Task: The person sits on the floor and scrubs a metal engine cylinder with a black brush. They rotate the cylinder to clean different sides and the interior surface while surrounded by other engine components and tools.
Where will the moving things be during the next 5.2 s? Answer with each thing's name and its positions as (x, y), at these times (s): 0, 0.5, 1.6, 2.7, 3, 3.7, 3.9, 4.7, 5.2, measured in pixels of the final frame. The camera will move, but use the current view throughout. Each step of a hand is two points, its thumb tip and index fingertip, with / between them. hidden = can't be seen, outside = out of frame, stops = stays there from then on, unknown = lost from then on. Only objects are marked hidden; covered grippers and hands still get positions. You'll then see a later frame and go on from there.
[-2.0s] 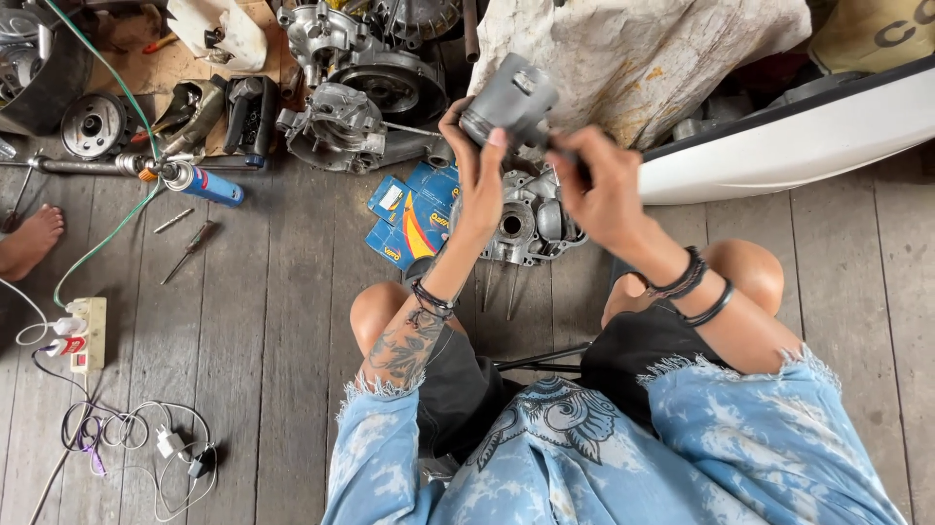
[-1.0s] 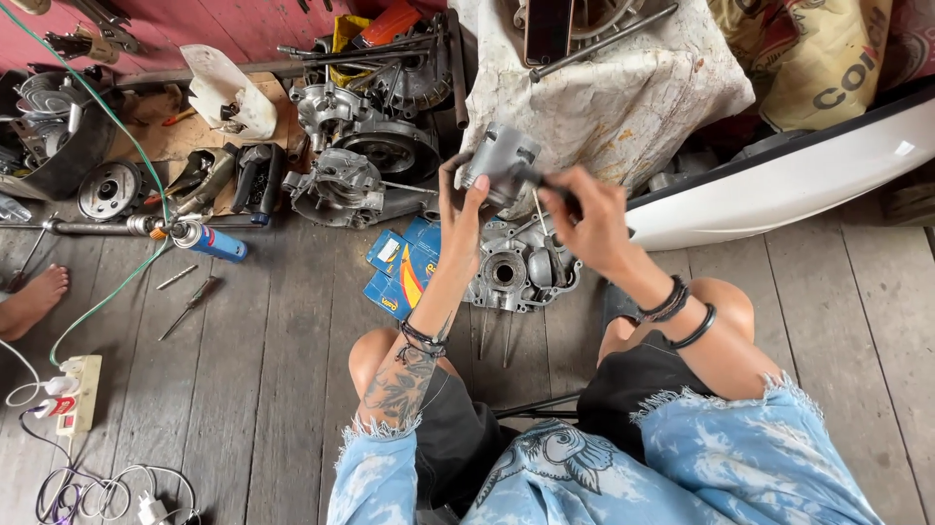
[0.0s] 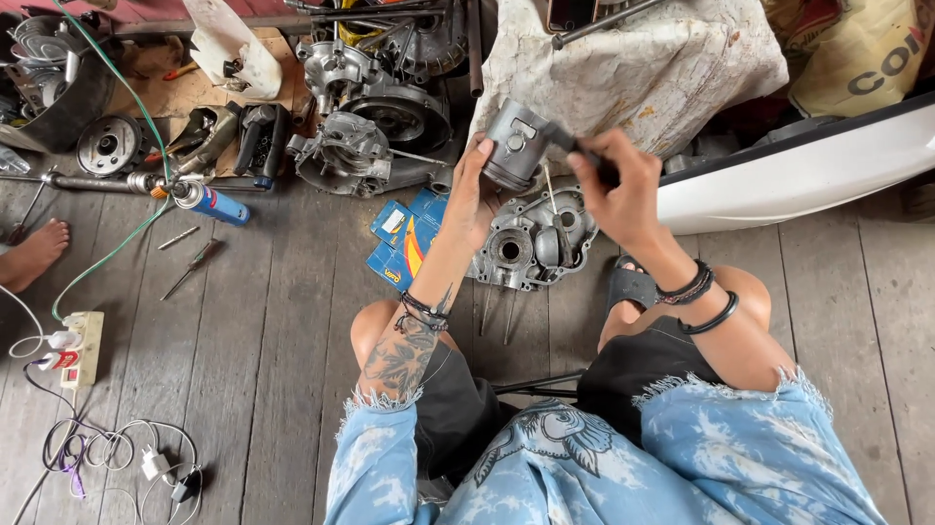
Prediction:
silver metal engine piston: (514, 146) (522, 147) (526, 153) (529, 161) (530, 162) (528, 162) (528, 163) (516, 161) (508, 167)
black wire brush: (589, 155) (581, 136) (596, 154) (599, 155) (595, 156) (607, 146) (597, 152) (579, 177) (614, 172)
left hand: (484, 140)/(497, 137) (492, 143)/(500, 143) (519, 169)/(504, 128) (543, 193)/(522, 125) (545, 193)/(522, 125) (548, 191)/(519, 130) (549, 190)/(519, 132) (536, 180)/(501, 123) (510, 171)/(482, 149)
right hand: (569, 158)/(576, 157) (589, 142)/(582, 145) (578, 159)/(587, 149) (577, 163)/(589, 157) (571, 169)/(583, 160) (578, 155)/(593, 151) (570, 165)/(584, 156) (555, 178)/(568, 173) (606, 129)/(605, 156)

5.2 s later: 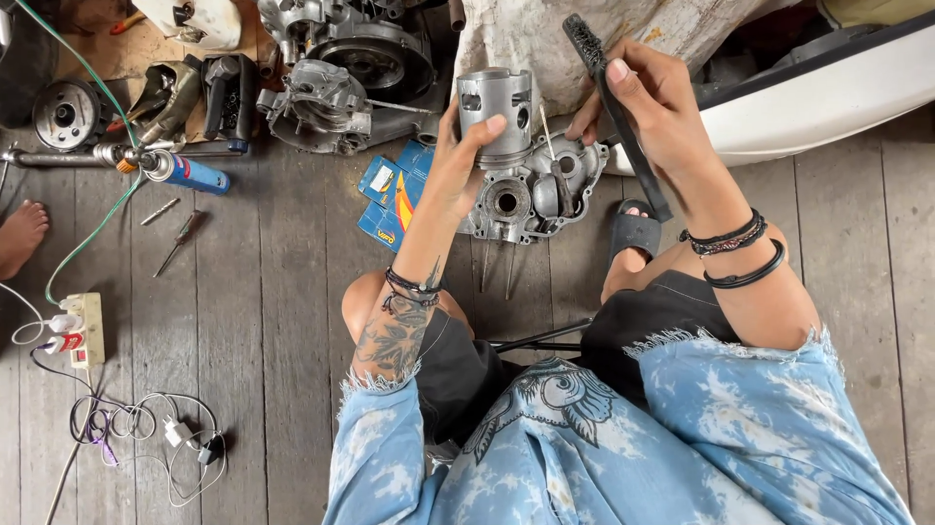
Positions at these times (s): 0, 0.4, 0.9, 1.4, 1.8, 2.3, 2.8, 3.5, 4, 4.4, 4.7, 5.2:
black wire brush: (618, 117) (609, 121) (616, 123) (589, 119) (569, 112) (564, 105) (561, 104) (564, 110) (585, 111) (590, 107) (584, 110) (571, 132)
left hand: (497, 121)/(466, 94) (458, 85)/(499, 85) (445, 77)/(497, 84) (467, 94)/(507, 82) (499, 124)/(515, 79) (510, 132)/(506, 73) (507, 133)/(502, 73) (490, 125)/(486, 80) (464, 102)/(474, 111) (494, 122)/(471, 96) (499, 119)/(497, 83) (500, 115)/(517, 88)
right hand: (608, 65)/(607, 97) (598, 70)/(590, 99) (603, 59)/(581, 102) (584, 82)/(567, 106) (575, 93)/(574, 115) (569, 96)/(586, 113) (570, 100)/(586, 116) (562, 112)/(577, 119) (560, 124)/(565, 111) (557, 128)/(568, 109) (558, 131)/(570, 111) (543, 145)/(561, 124)

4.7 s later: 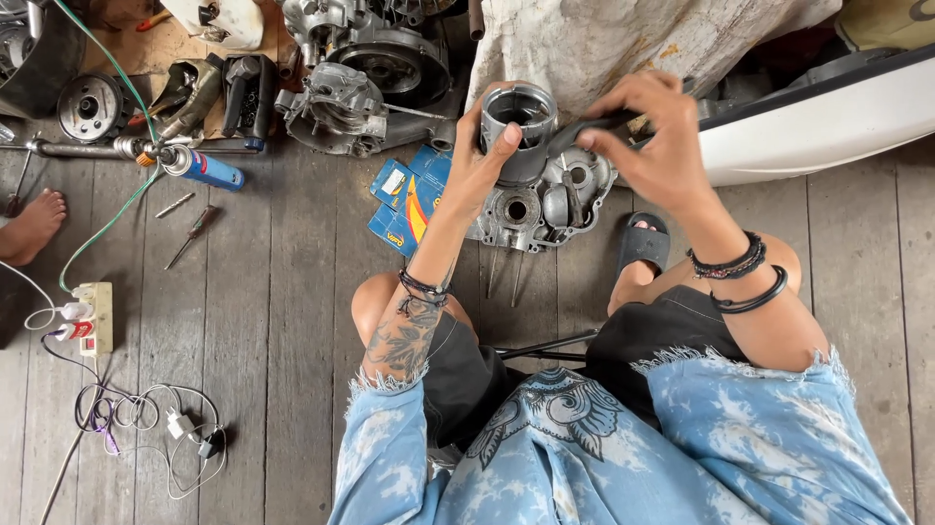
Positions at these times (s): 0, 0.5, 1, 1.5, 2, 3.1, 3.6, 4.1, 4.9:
silver metal engine piston: (519, 128) (521, 133) (510, 130) (501, 127) (498, 123) (502, 129) (496, 125) stops
black wire brush: (599, 122) (586, 144) (580, 144) (575, 158) (586, 134) (587, 130) (576, 152) (592, 121) (584, 144)
left hand: (515, 129)/(514, 94) (518, 125)/(534, 99) (520, 127)/(520, 97) (503, 133)/(489, 112) (510, 125)/(498, 107) (501, 111)/(475, 99) (504, 121)/(497, 110) (505, 115)/(502, 81) (518, 125)/(505, 73)
right hand: (573, 142)/(585, 123) (557, 155)/(576, 135) (547, 163)/(574, 147) (541, 170)/(567, 147) (548, 154)/(576, 135) (554, 148)/(579, 128) (539, 167)/(565, 148) (556, 136)/(587, 124) (547, 158)/(574, 137)

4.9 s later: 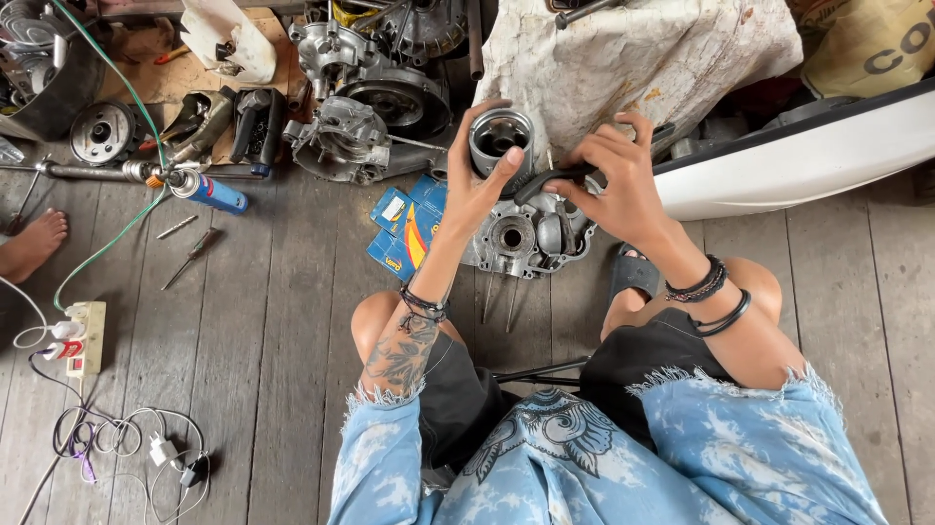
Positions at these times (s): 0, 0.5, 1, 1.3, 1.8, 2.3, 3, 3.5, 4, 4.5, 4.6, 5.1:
silver metal engine piston: (501, 147) (510, 148) (518, 154) (514, 156) (512, 155) (518, 160) (515, 170) (516, 168) (510, 168) (504, 161) stops
black wire brush: (577, 172) (599, 143) (586, 167) (582, 166) (594, 146) (595, 150) (599, 140) (586, 162) (589, 157) (577, 167) (594, 150) (572, 177)
left hand: (519, 151)/(507, 106) (498, 134)/(510, 107) (510, 143)/(524, 124) (509, 145)/(518, 130) (514, 145)/(514, 115) (527, 157)/(524, 117) (502, 145)/(531, 133) (496, 141)/(532, 133) (487, 143)/(533, 137) (482, 143)/(522, 129) (483, 144)/(521, 129) (478, 136)/(518, 123)
right hand: (544, 184)/(569, 166) (565, 156)/(587, 146) (556, 176)/(579, 158) (553, 176)/(575, 156) (561, 161)/(587, 143) (566, 163)/(587, 147) (577, 153)/(591, 140) (563, 172)/(580, 157) (563, 172)/(581, 155) (554, 181)/(571, 162) (561, 167)/(579, 150) (547, 191)/(562, 171)

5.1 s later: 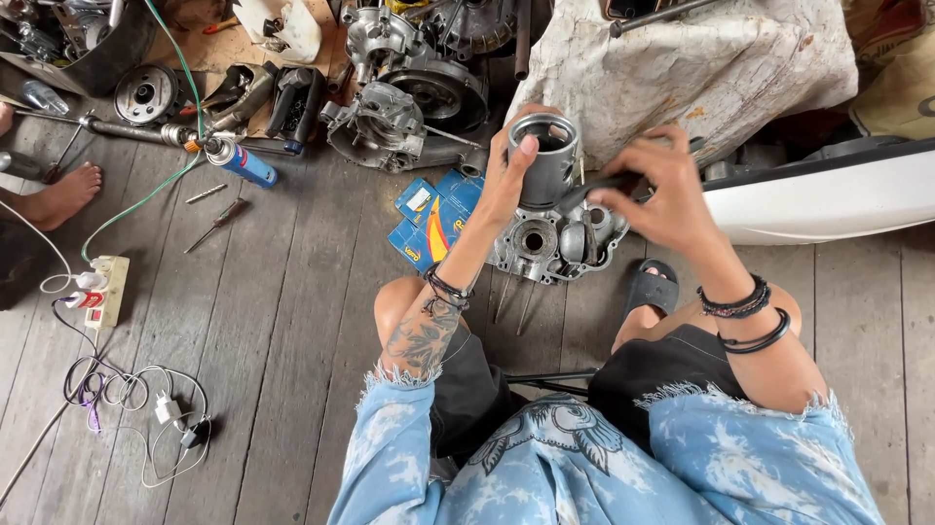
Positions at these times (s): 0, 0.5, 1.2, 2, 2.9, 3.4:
black wire brush: (614, 182) (613, 173) (629, 163) (632, 176) (618, 176) (627, 179)
left hand: (529, 130)/(568, 122) (526, 123)/(564, 126) (525, 128)/(549, 126) (532, 125)/(573, 129) (521, 115)/(552, 115) (527, 130)/(555, 120)
right hand: (587, 194)/(604, 175) (587, 185)/(605, 168) (590, 175)/(616, 161) (603, 176)/(623, 180) (589, 178)/(606, 180) (595, 173)/(620, 182)

